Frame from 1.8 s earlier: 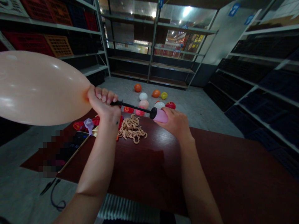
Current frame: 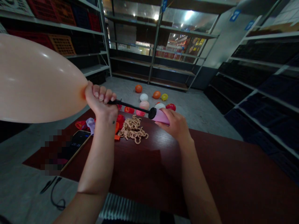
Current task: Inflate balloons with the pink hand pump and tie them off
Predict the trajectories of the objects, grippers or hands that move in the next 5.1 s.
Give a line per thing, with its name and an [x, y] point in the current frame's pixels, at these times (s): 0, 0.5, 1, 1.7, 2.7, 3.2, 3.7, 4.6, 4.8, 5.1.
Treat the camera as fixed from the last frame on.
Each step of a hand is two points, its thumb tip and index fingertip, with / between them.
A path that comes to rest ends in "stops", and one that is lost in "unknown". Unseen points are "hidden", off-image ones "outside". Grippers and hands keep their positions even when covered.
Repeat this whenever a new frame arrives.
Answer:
peach printed balloon: [35, 80] [69, 90] [103, 97] [70, 92] [93, 96] [79, 95] [43, 90] [86, 84] [94, 97] [87, 95]
pink hand pump: [159, 116] [163, 117] [155, 118] [165, 119] [158, 118] [153, 115] [159, 116] [159, 118] [157, 116] [153, 115]
left hand: [92, 79]/[97, 96] [117, 87]/[121, 102] [135, 99]/[135, 108] [113, 91]/[113, 100] [133, 96]/[136, 109] [121, 92]/[123, 103] [96, 84]/[100, 97] [131, 92]/[135, 109] [130, 95]/[133, 107] [127, 96]/[128, 104]
right hand: [155, 122]/[159, 110] [161, 121]/[163, 114] [155, 121]/[157, 116] [163, 124]/[165, 116] [157, 121]/[158, 112] [151, 120]/[153, 109] [157, 121]/[160, 113] [157, 121]/[159, 112] [156, 119]/[158, 110] [153, 119]/[155, 109]

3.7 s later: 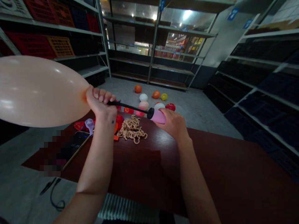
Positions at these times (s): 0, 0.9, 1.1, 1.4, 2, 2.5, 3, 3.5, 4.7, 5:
peach printed balloon: [40, 91] [83, 84] [91, 98] [84, 95] [47, 90] [51, 71] [94, 94] [82, 93] [69, 81] [106, 93]
left hand: [94, 84]/[97, 98] [129, 92]/[133, 108] [128, 95]/[131, 107] [125, 96]/[126, 104] [101, 87]/[103, 98] [100, 79]/[109, 99] [131, 94]/[135, 108] [123, 93]/[124, 104] [117, 82]/[124, 103] [134, 95]/[135, 108]
right hand: [156, 120]/[159, 112] [155, 121]/[157, 112] [154, 119]/[156, 110] [151, 119]/[154, 109] [160, 122]/[162, 112] [155, 124]/[157, 113] [151, 123]/[155, 111] [151, 120]/[153, 110] [154, 125]/[157, 114] [151, 125]/[157, 118]

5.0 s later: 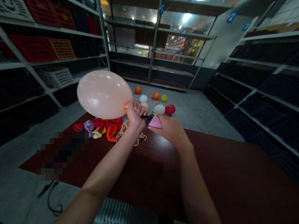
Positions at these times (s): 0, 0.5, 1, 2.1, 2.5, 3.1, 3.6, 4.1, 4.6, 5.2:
peach printed balloon: [105, 95] [94, 95] [62, 94] [93, 92] [86, 93] [55, 89] [49, 86] [78, 90] [69, 91] [44, 92]
pink hand pump: [155, 122] [155, 122] [161, 121] [154, 121] [155, 121] [163, 119] [162, 120] [157, 121] [155, 119] [163, 117]
left hand: [133, 97]/[134, 110] [129, 99]/[128, 108] [107, 91]/[110, 103] [127, 94]/[134, 110] [123, 94]/[127, 107] [98, 86]/[105, 101] [96, 84]/[109, 102] [126, 91]/[134, 111] [117, 89]/[123, 106] [90, 84]/[99, 102]
right hand: [150, 127]/[156, 120] [150, 127]/[154, 120] [157, 127]/[160, 117] [151, 125]/[157, 116] [151, 126]/[156, 116] [158, 123]/[161, 113] [156, 125]/[159, 113] [151, 126]/[155, 114] [151, 124]/[155, 111] [159, 121]/[162, 110]

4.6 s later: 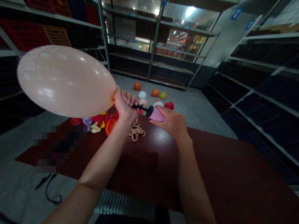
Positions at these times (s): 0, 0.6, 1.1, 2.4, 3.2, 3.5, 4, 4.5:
peach printed balloon: [66, 82] [40, 81] [46, 74] [100, 85] [165, 103] [185, 108] [180, 107] [165, 106]
pink hand pump: [156, 114] [165, 112] [162, 116] [156, 124] [154, 146] stops
left hand: [117, 83]/[123, 101] [90, 76]/[99, 94] [104, 75]/[113, 98] [130, 94]/[131, 103] unknown
right hand: [151, 120]/[155, 107] [158, 117]/[162, 107] [154, 122]/[157, 108] [149, 122]/[151, 119] [156, 132]/[152, 124] [161, 135]/[157, 120] [163, 129]/[159, 124] [155, 131]/[151, 132]

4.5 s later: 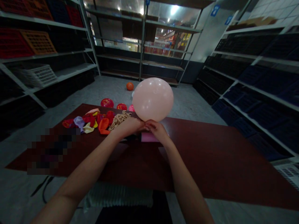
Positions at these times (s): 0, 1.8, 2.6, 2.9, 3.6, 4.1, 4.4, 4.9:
peach printed balloon: [153, 100] [154, 100] [145, 99] [145, 98] [139, 101] [136, 104] [139, 103] [144, 101]
beige elastic band: hidden [127, 108] [149, 118] [147, 119] [148, 121] [147, 121] [148, 117] [138, 117]
left hand: [147, 126]/[143, 125] [127, 106]/[130, 106] [145, 125]/[149, 122] [145, 123]/[148, 118] [144, 123]/[148, 122] [145, 124]/[147, 123] [144, 120]/[147, 119] [138, 111]/[139, 111]
right hand: [146, 125]/[143, 126] [145, 118]/[143, 118] [143, 121]/[142, 123] [146, 122]/[143, 122] [144, 123]/[141, 123] [147, 120]/[140, 117] [152, 117]/[147, 116] [138, 124]/[136, 123]

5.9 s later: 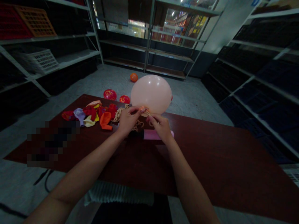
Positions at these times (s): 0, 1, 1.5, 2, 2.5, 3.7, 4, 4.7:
peach printed balloon: [151, 95] [158, 90] [156, 98] [155, 97] [155, 98] [151, 97] stops
beige elastic band: [147, 113] [151, 117] [146, 116] [143, 115] [148, 121] [151, 112] [154, 112] [151, 114]
left hand: [147, 109]/[147, 109] [147, 119]/[151, 116] [143, 114]/[142, 114] [143, 109]/[141, 113] [151, 118]/[148, 120] [148, 116]/[154, 110] [150, 117]/[154, 113] [149, 115]/[148, 116]
right hand: [149, 116]/[147, 122] [149, 118]/[150, 126] [149, 117]/[144, 120] [146, 121]/[146, 120] [147, 121]/[145, 119] [148, 116]/[148, 114] [151, 115]/[150, 116] [150, 118]/[148, 117]

